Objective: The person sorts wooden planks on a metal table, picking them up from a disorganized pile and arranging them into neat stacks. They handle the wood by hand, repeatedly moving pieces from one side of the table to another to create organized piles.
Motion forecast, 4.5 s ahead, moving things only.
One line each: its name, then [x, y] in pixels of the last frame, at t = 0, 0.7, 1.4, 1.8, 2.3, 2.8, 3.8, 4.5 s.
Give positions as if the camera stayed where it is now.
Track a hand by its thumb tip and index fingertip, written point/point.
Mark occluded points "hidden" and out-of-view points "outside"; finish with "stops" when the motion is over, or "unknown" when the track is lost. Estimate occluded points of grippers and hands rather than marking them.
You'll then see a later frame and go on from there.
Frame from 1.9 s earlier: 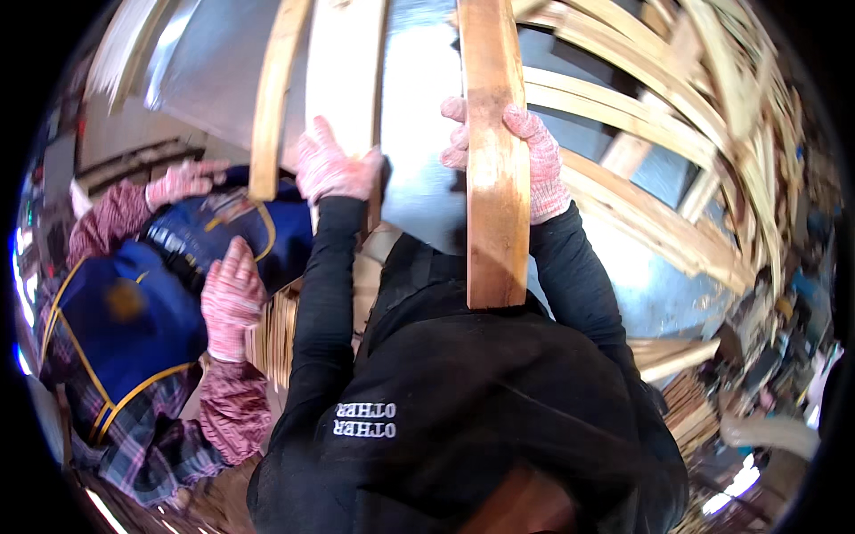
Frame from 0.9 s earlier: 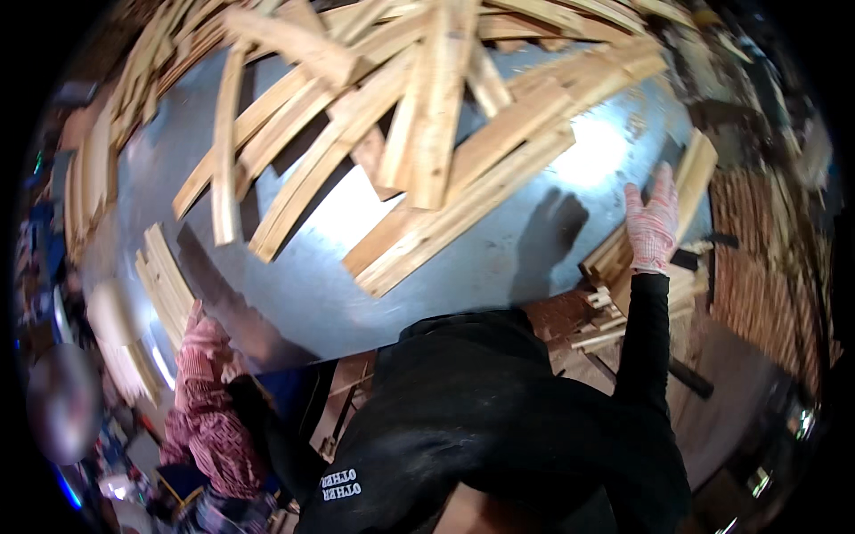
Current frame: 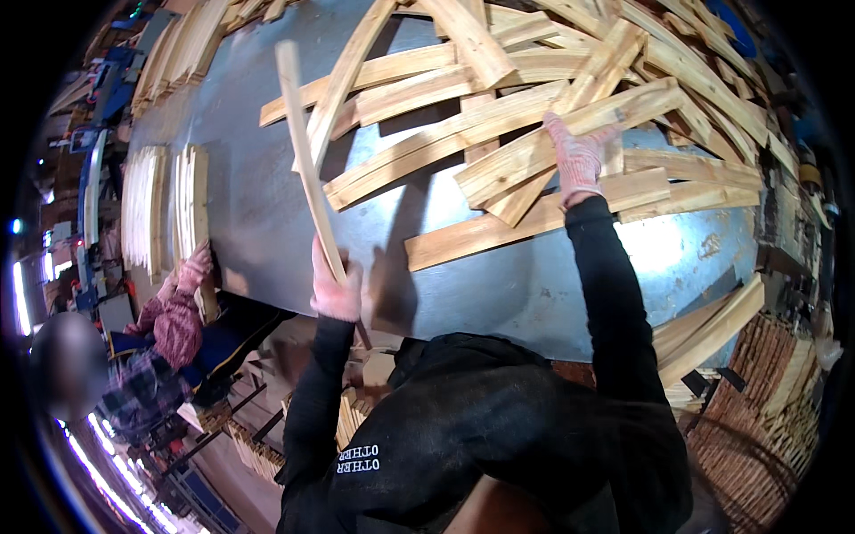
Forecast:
bundle of wooden planks: [315, 194] [419, 205] [363, 206] [328, 234] [325, 229] [317, 223] [309, 212] [303, 219]
wooden plank: hidden hidden [393, 115] [393, 115] [278, 220] [244, 235] hidden hidden
wooden plank: [341, 77] [341, 77] [341, 77] [341, 77] [341, 77] [316, 82] hidden hidden
wooden plank: [367, 77] [367, 77] [367, 77] [367, 77] [367, 77] [367, 77] [326, 145] [294, 228]
left hand: [355, 264]/[324, 232] [361, 298]/[349, 252] [339, 257]/[345, 227] [335, 283]/[286, 275] [314, 270]/[278, 268] [324, 282]/[273, 271] [302, 258]/[259, 252] [290, 257]/[284, 243]
right hand: [550, 118]/[612, 121] [547, 177]/[587, 107] [328, 275]/[336, 195] [341, 227]/[335, 179] [317, 201]/[327, 184] [287, 112]/[303, 118] [288, 141]/[314, 147] [315, 205]/[320, 192]

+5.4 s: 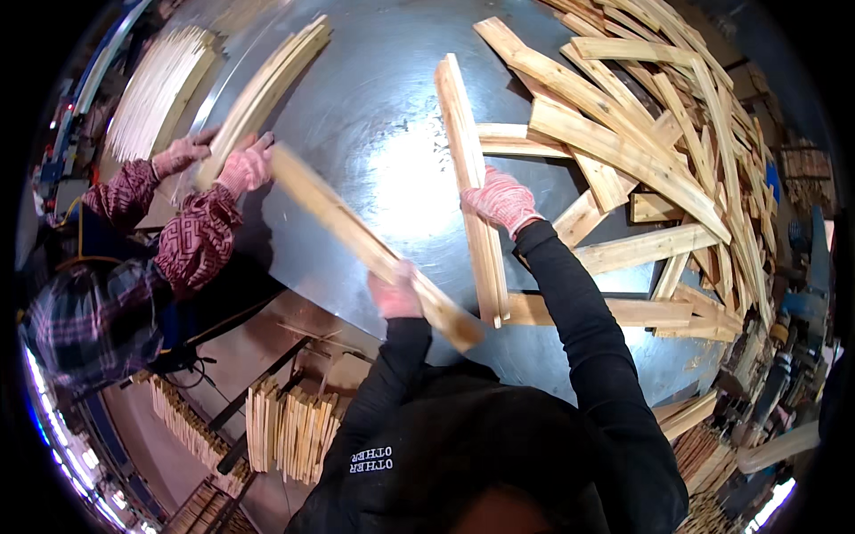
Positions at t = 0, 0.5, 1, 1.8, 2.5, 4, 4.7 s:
wooden plank: [374, 250] [377, 170] [295, 162] stops
pair of wooden planks: [474, 187] [495, 208] [490, 201] [392, 204] [391, 235] stops
wooden plank: hidden hidden [650, 159] [650, 159] [511, 141] hidden hidden
bundle of wooden planks: hidden hidden hidden hidden hidden [638, 156] [518, 209]
left hand: [403, 260]/[384, 254] [365, 161]/[365, 173] [500, 242]/[462, 215] [385, 281]/[362, 258] [526, 150]/[521, 140] [323, 189]/[295, 165] [494, 225]/[488, 216]
right hand: [465, 192]/[486, 174] [495, 217]/[506, 204] [585, 112]/[614, 81] [609, 124]/[624, 89] [549, 213]/[545, 168] [621, 167]/[645, 124] [546, 133]/[525, 145]

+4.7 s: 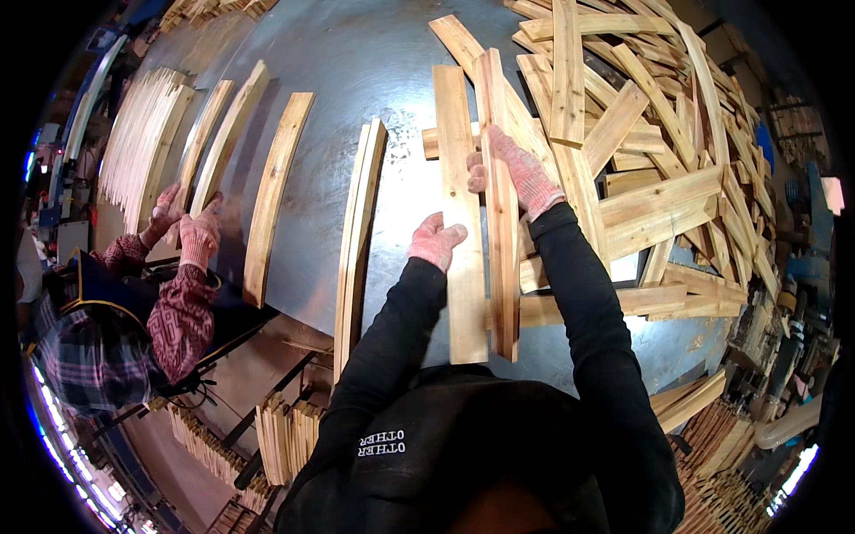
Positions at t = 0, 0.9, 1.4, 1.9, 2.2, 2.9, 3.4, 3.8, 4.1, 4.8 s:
bundle of wooden planks: [481, 207] [461, 208] [475, 218] [433, 208] [430, 230] [376, 251] [352, 256] [330, 221] [313, 191] [342, 203]
wooden plank: [608, 140] [608, 140] [608, 140] [592, 191] [492, 245] [412, 231] hidden hidden hidden hidden
left hand: [460, 226]/[456, 218] [477, 226]/[465, 219] [480, 235]/[465, 223] [437, 261]/[388, 227] [464, 276]/[413, 241] [417, 325]/[369, 288] [387, 308]/[369, 273] [327, 254]/[323, 259] [347, 266]/[298, 235] [496, 248]/[500, 226]
right hand: [495, 127]/[478, 143] [541, 222]/[573, 182] [517, 196]/[570, 169] [580, 178]/[620, 159] [489, 225]/[492, 223] [403, 273]/[433, 234] [435, 248]/[438, 239] [359, 255]/[378, 214] [444, 178]/[469, 130] [623, 241]/[662, 252]

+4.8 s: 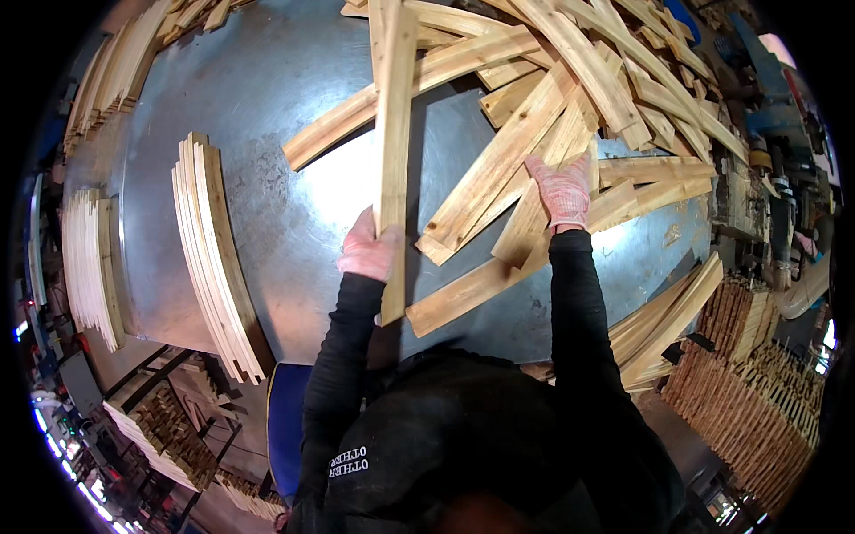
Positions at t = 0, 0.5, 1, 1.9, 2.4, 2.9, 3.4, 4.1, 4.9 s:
bundle of wooden planks: [393, 154] [463, 137] [447, 192] [409, 204] [460, 174] [367, 232] [346, 251] [306, 273] [246, 258]
wooden plank: [550, 180] [650, 212] hidden hidden hidden hidden hidden hidden hidden
wooden plank: hidden hidden hidden [480, 144] [558, 149] [380, 203] hidden hidden hidden
wooden plank: hidden hidden hidden [511, 278] [511, 278] [511, 278] [440, 238] hidden hidden
left hand: [392, 227]/[388, 204] [443, 259]/[413, 200] [440, 307]/[399, 269] [442, 264]/[443, 241] [490, 235]/[419, 206] [394, 309]/[364, 266] [392, 330]/[326, 319] [347, 346]/[298, 325] [302, 320]/[245, 312]
right hand: [532, 159]/[584, 151] [634, 258]/[670, 230] [487, 107]/[535, 64] [555, 126]/[538, 73] [549, 172]/[541, 172] [370, 245]/[391, 215] [454, 196]/[483, 151] [348, 259]/[352, 241] [294, 250]/[285, 230]

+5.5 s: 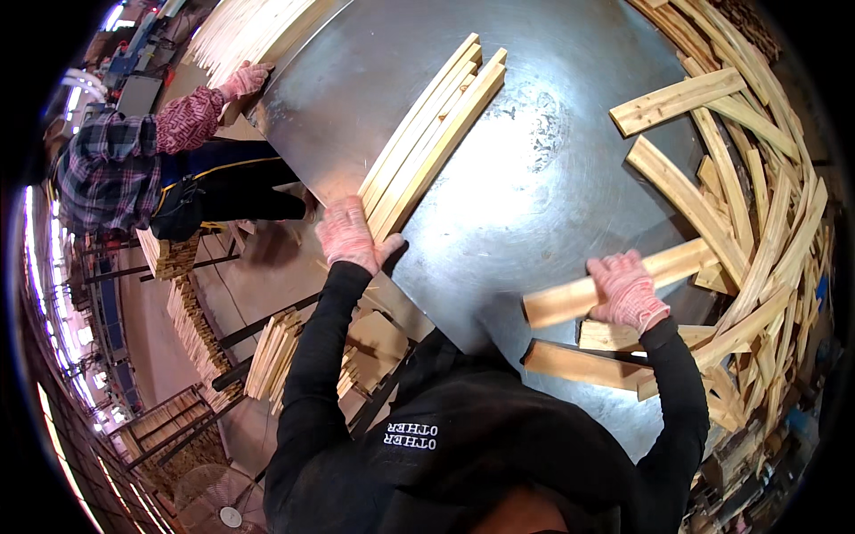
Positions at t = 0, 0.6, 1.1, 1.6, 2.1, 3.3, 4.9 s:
bundle of wooden planks: [421, 144] [406, 172] [423, 179] [427, 153] [415, 155] [413, 121] [434, 152]
curved wooden plank: hidden hidden [315, 119] [362, 108] stops
wooden plank: [621, 283] [419, 190] hidden hidden hidden hidden hidden
left hand: [392, 236]/[344, 193] [322, 280]/[332, 278] [301, 195]/[292, 191] [381, 216]/[361, 192] [363, 208]/[344, 197] [411, 238]/[360, 185] [420, 254]/[384, 195]
right hand: [604, 294]/[596, 259] [446, 93]/[470, 60] [465, 167]/[513, 145] [406, 185]/[462, 167] [404, 162]/[431, 154] [739, 240]/[750, 193] [488, 163]/[517, 148]

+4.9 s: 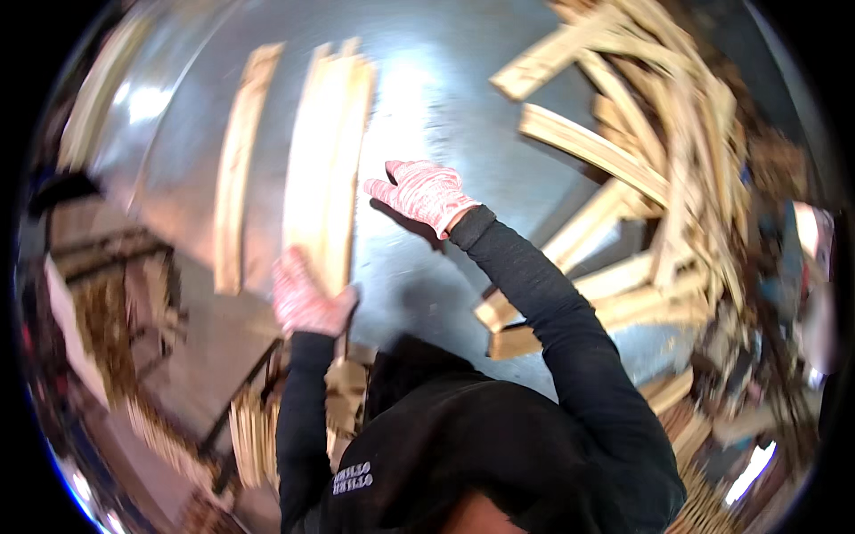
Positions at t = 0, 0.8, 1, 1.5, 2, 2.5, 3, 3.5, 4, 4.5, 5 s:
bundle of wooden planks: [325, 180] [318, 206] stops
pair of knotty planks: hidden [622, 214] [580, 224] [614, 212] stops
bundle of wooden planks: hidden [637, 170] [635, 183] [520, 234] [510, 235] [515, 224] [516, 243] [510, 242] [526, 233] [529, 232] [528, 224]
wooden plank: hidden hidden hidden hidden hidden [683, 203] [650, 159] [652, 138] [548, 218] stops
wooden plank: hidden hidden hidden hidden hidden hidden hidden [727, 174] [708, 162] [721, 276] [677, 315]
left hand: [347, 291]/[289, 246] [527, 244]/[521, 231] [500, 250]/[491, 246] [535, 261]/[523, 242] [530, 243]/[525, 236] [518, 237]/[525, 234] [526, 247]/[517, 237] [521, 249]/[512, 240] [535, 255]/[523, 251] [541, 249]/[523, 238] [537, 240]/[520, 226]
right hand: [385, 175]/[409, 147] [606, 155]/[654, 159] [606, 192]/[642, 185] [672, 178]/[707, 181] [592, 274]/[621, 242] [569, 291]/[585, 245] [655, 203]/[661, 147] [628, 129]/[648, 104] [677, 150]/[705, 150] [692, 287]/[684, 269] [654, 309]/[666, 314]

